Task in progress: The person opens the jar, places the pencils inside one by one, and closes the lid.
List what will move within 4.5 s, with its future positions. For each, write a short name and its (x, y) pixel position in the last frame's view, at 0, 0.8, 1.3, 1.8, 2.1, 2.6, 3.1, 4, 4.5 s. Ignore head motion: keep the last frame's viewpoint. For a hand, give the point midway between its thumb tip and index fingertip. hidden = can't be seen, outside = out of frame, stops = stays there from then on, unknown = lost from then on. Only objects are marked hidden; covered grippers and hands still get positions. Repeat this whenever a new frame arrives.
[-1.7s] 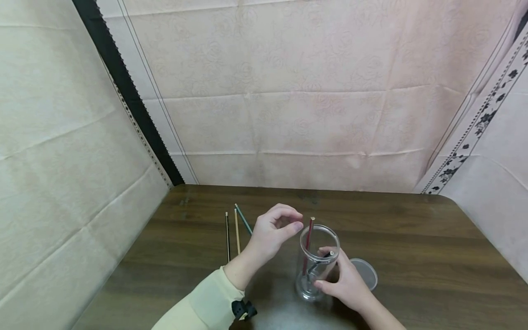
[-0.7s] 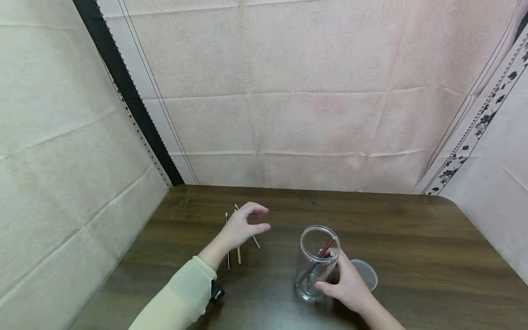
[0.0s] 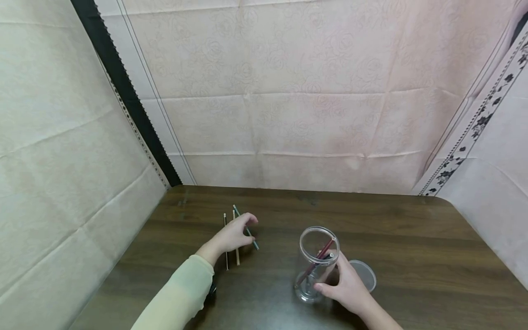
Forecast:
teal pencil: (246, 227) (247, 229) (249, 238) (246, 239) (246, 239) (245, 231) (256, 212) (265, 206) (267, 198)
left hand: (254, 231) (253, 237) (257, 249) (257, 249) (257, 249) (255, 237) (258, 212) (258, 190) (248, 178)

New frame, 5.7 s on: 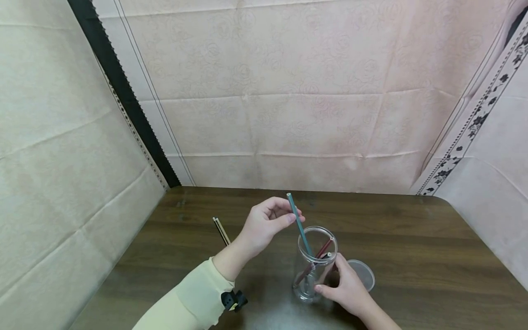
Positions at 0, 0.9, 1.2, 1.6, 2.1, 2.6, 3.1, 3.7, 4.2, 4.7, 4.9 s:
teal pencil: (302, 233) (306, 269) stops
left hand: (296, 213) (288, 219) (276, 220) (270, 223) (244, 228) (228, 232) (225, 239) (234, 256) (237, 264) stops

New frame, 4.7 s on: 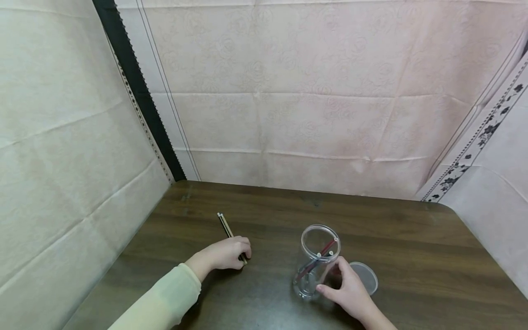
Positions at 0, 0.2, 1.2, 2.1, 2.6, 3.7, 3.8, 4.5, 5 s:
yellow pencil: (234, 238) (234, 238) (234, 238) (231, 245) (230, 246) (260, 231) (266, 228) (299, 185) (310, 204)
black pencil: (230, 238) (230, 238) (228, 235) (221, 243) (219, 247) stops
left hand: (244, 261) (244, 261) (232, 244) (229, 248) (233, 248) (265, 232) (271, 228) (300, 190) (311, 208)

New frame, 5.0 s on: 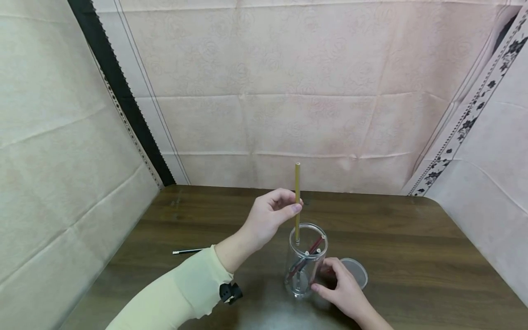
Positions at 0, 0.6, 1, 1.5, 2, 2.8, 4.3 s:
yellow pencil: (298, 203) (298, 216) (301, 266) stops
left hand: (298, 206) (298, 216) (296, 216) (280, 215) (250, 215) (226, 232) (214, 251)

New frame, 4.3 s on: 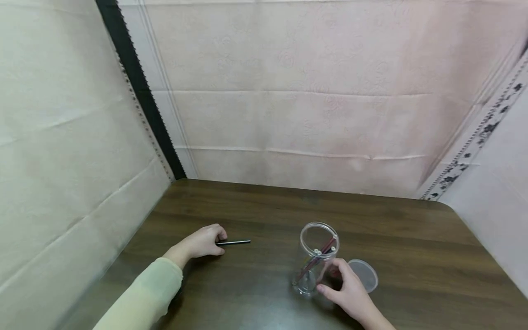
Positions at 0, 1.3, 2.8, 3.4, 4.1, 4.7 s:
black pencil: (217, 244) (257, 213) (311, 254) stops
left hand: (224, 246) (256, 209) (301, 215) (303, 218) (306, 234) (305, 248)

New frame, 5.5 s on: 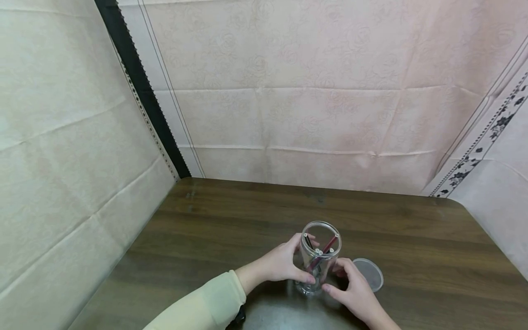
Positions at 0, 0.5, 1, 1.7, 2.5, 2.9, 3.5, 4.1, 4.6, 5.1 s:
clear round jar lid: (367, 275) (367, 275) (367, 275) (364, 277) (364, 274) (370, 256) (365, 229) (354, 226) (340, 230) (326, 237)
right hand: (324, 274) (333, 268) (344, 264) (344, 273) (345, 269) (352, 254) (346, 228) (336, 226) (322, 230) (310, 237)

